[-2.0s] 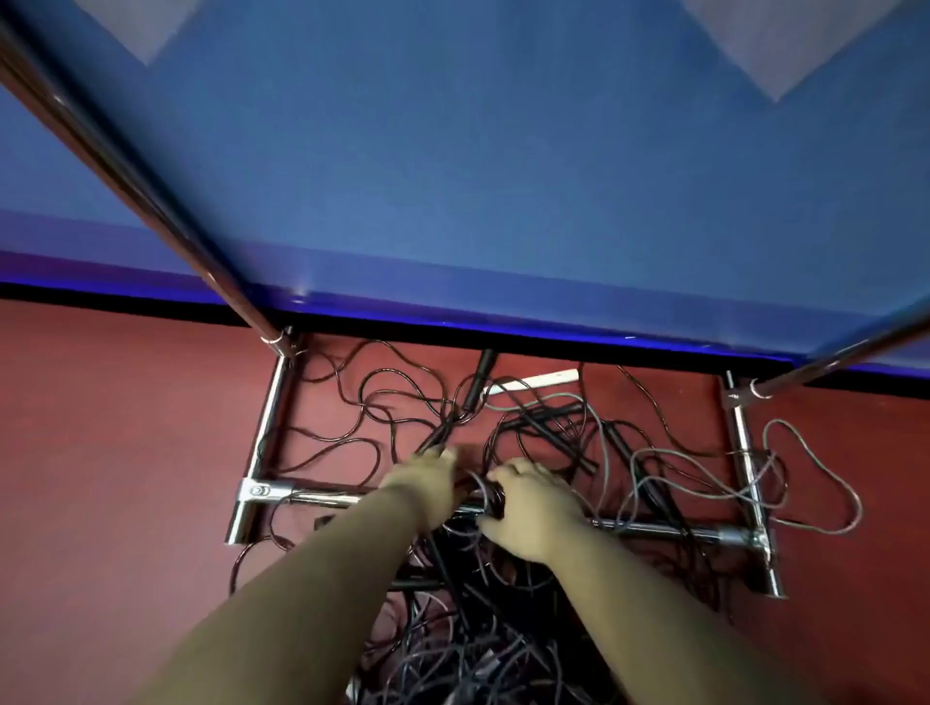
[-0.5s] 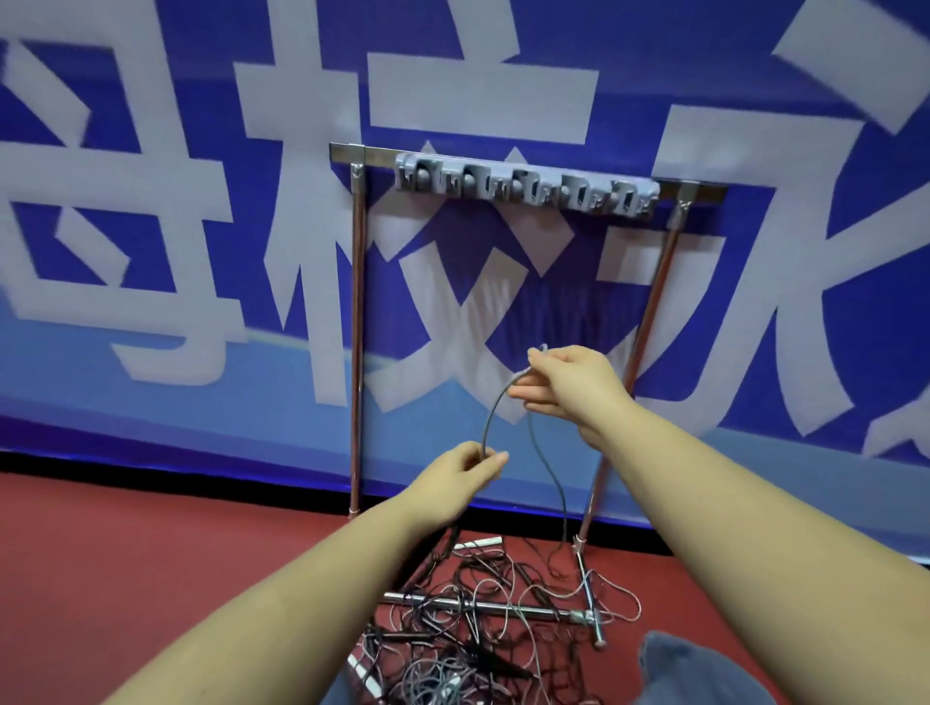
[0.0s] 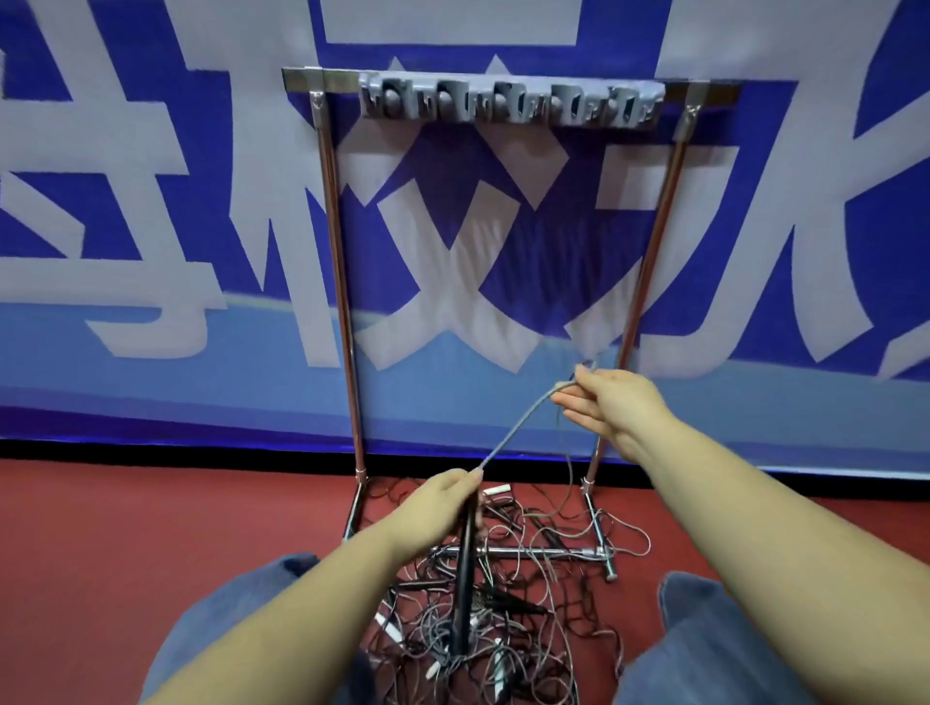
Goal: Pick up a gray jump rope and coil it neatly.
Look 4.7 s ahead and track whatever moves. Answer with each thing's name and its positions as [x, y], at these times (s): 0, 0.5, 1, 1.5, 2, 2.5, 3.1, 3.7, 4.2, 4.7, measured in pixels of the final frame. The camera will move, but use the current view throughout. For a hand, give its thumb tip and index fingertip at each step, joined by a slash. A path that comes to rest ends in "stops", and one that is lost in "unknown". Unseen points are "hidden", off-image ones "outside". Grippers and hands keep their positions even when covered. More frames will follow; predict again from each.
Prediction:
gray jump rope with black handles: [474, 494] [458, 488] [454, 478] [468, 487] [458, 485] [449, 483] [459, 494] stops
left hand: [482, 468]/[478, 498] [461, 456]/[471, 471] [464, 453]/[476, 440] [489, 480]/[497, 501] [475, 467]/[479, 477] [459, 459]/[469, 464] [454, 458]/[465, 450] [479, 482]/[482, 487] [455, 448]/[466, 449] [471, 476]/[479, 479]
right hand: [576, 366]/[571, 378] [529, 506]/[548, 493] [486, 491]/[487, 501] [502, 445]/[499, 443] [502, 442]/[505, 443] [487, 470]/[482, 474] [481, 523]/[473, 520] [501, 454]/[495, 455] [496, 490]/[501, 492] [495, 462]/[491, 463]

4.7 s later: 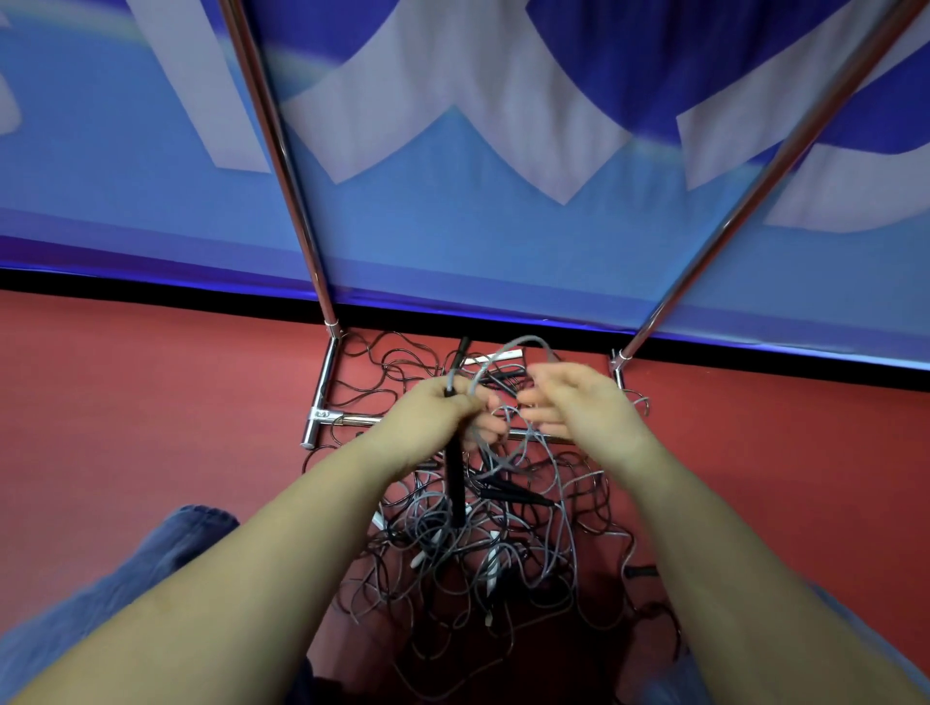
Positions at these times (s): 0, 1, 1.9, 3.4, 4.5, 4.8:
gray jump rope with black handles: [468, 422] [467, 424] [467, 426] [473, 417] [468, 428] [483, 435]
left hand: [483, 395]/[498, 407] [474, 388]/[491, 392] [470, 388]/[485, 388] [464, 355]/[485, 346] [474, 381]/[492, 377] [502, 411]/[518, 398]
right hand: [527, 376]/[519, 375] [525, 399]/[515, 390] [511, 430]/[505, 415] [508, 435]/[509, 441] [515, 441]/[517, 451] [531, 404]/[525, 411]

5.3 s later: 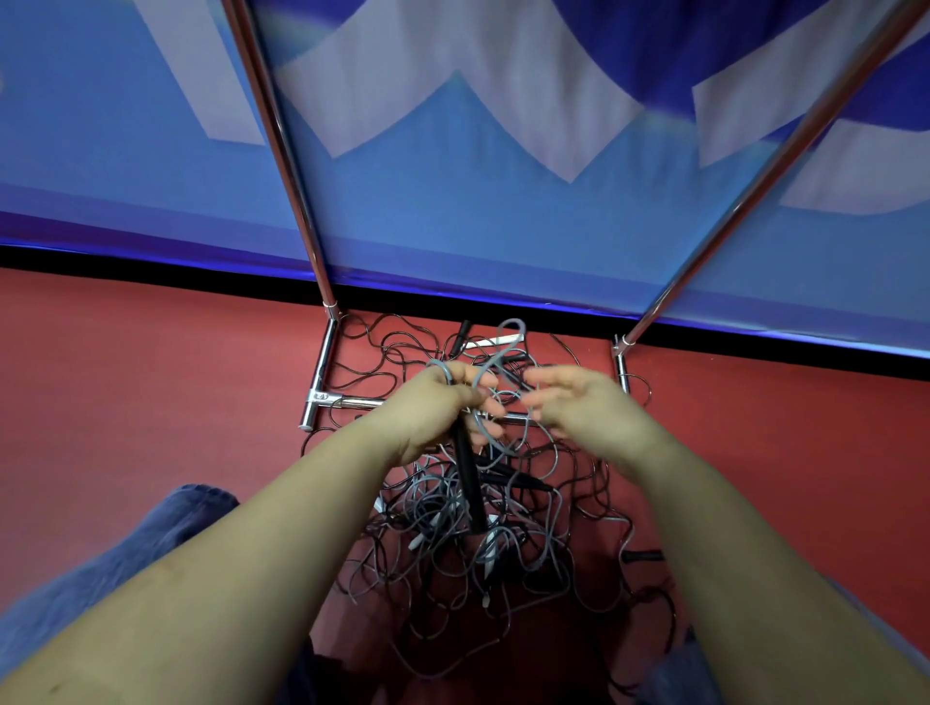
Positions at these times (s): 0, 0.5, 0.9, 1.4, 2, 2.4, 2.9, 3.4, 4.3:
left hand: [481, 391]/[497, 386] [502, 395]/[517, 386] [485, 384]/[504, 388] [496, 386]/[511, 392] [469, 359]/[485, 364] [497, 408]/[512, 410] [478, 363]/[499, 367] [480, 358]/[501, 352] [487, 368]/[510, 360]
right hand: [537, 413]/[520, 382] [540, 368]/[535, 369] [525, 400]/[518, 380] [525, 380]/[525, 385] [512, 439]/[504, 425] [534, 371]/[533, 375] [507, 448]/[501, 433] [514, 392]/[510, 404] [512, 404]/[515, 418]

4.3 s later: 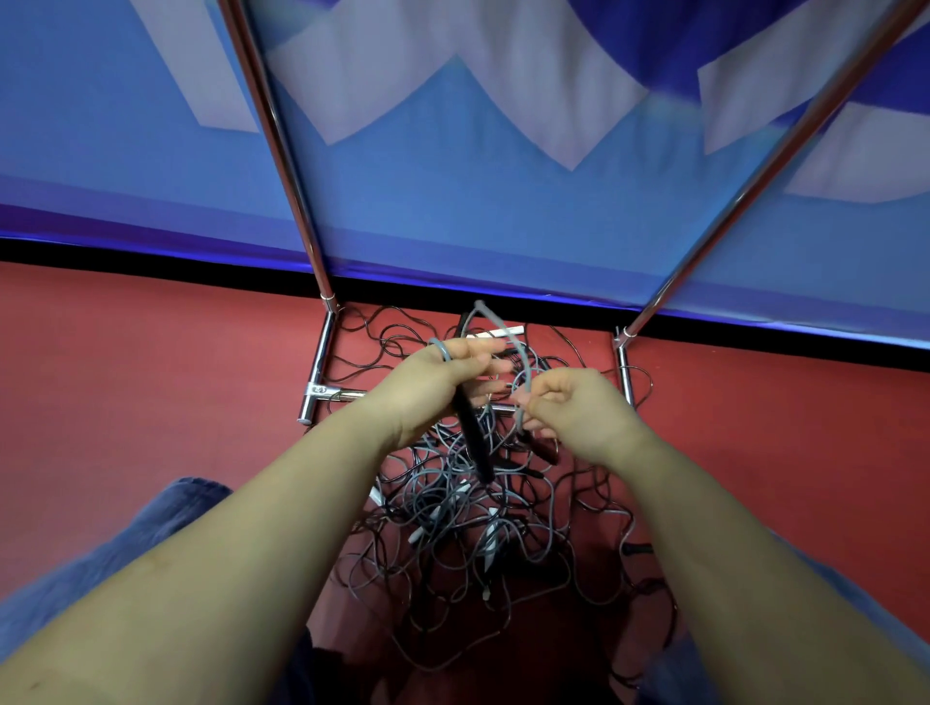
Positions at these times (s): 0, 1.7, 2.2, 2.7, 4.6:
gray jump rope with black handles: [474, 407] [489, 413] [527, 384] [511, 347] [771, 521]
right hand: [512, 396]/[515, 411] [585, 305]/[576, 348] [640, 297]/[623, 338] [572, 324]/[549, 346] [802, 298]/[786, 421]

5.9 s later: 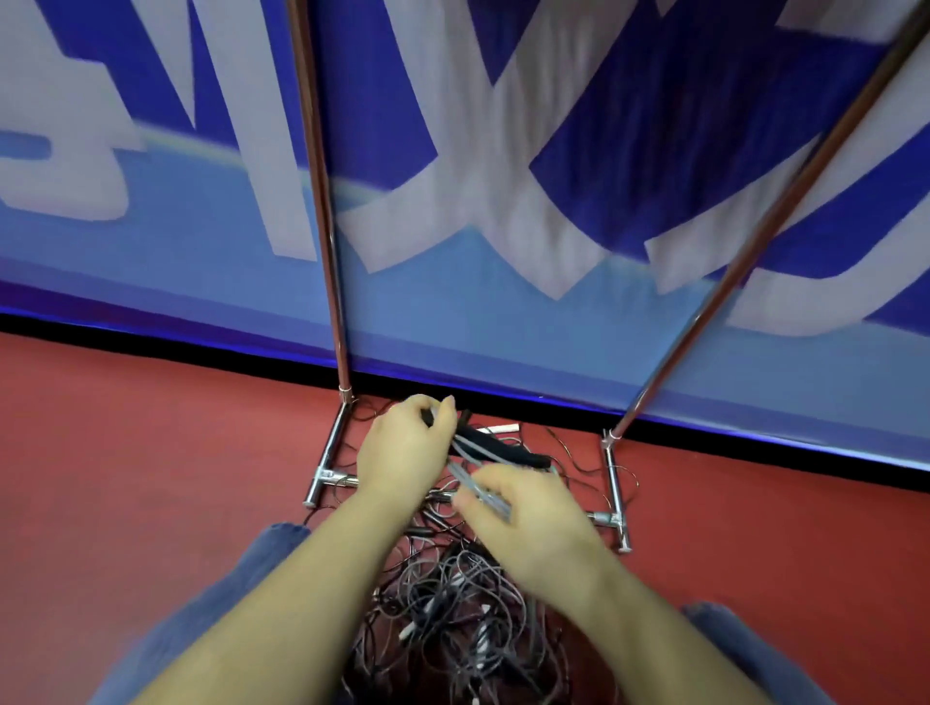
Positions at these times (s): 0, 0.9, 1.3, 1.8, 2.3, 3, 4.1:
gray jump rope with black handles: [487, 448] [530, 444] [474, 440] [507, 482] [508, 431] [496, 475] [479, 431]
left hand: [451, 393]/[449, 419] [487, 406]/[503, 427] [451, 391]/[461, 419] [490, 428]/[512, 430] [465, 411]/[478, 415] [484, 427]/[488, 450] [438, 390]/[438, 416]
right hand: [452, 489]/[472, 514] [496, 450]/[479, 480] [473, 444]/[475, 457] [491, 434]/[503, 484] [483, 446]/[469, 481] [486, 461]/[503, 487] [464, 458]/[461, 486]

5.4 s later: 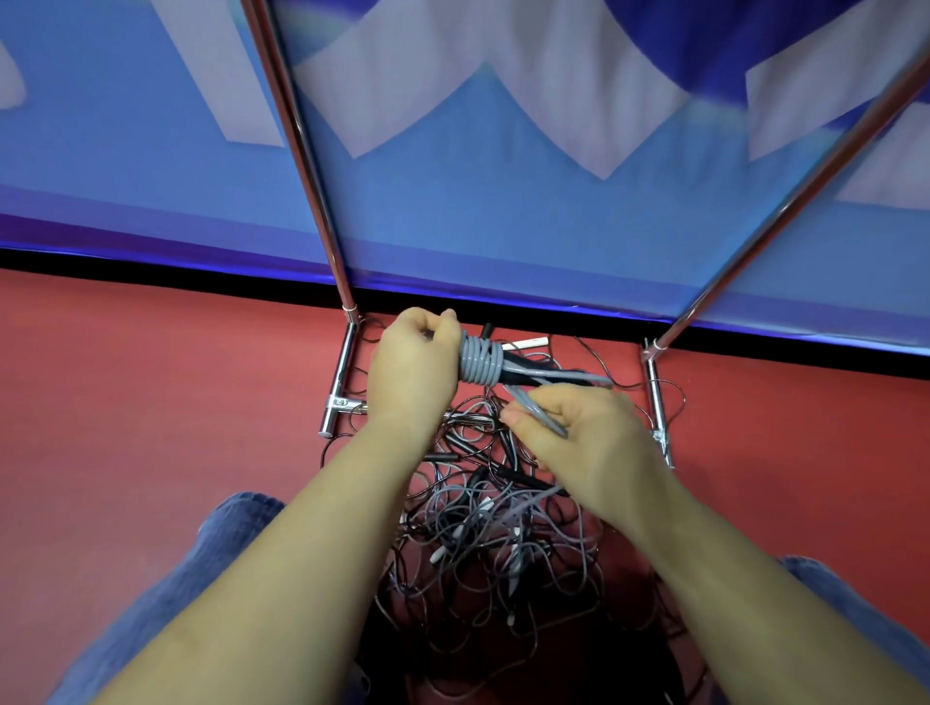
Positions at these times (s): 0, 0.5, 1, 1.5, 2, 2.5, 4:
gray jump rope with black handles: [501, 368] [520, 436] [560, 389] [514, 366] [515, 407] [537, 387] [533, 396]
left hand: [447, 304]/[445, 343] [521, 362]/[496, 386] [513, 329]/[501, 356] [460, 303]/[460, 341] [489, 336]/[476, 360] [500, 322]/[494, 348] [484, 327]/[474, 351]
right hand: [503, 408]/[532, 448] [520, 437]/[551, 465] [575, 358]/[577, 423] [520, 395]/[493, 436] [539, 400]/[535, 401] [560, 369]/[559, 418] [568, 388]/[571, 417]

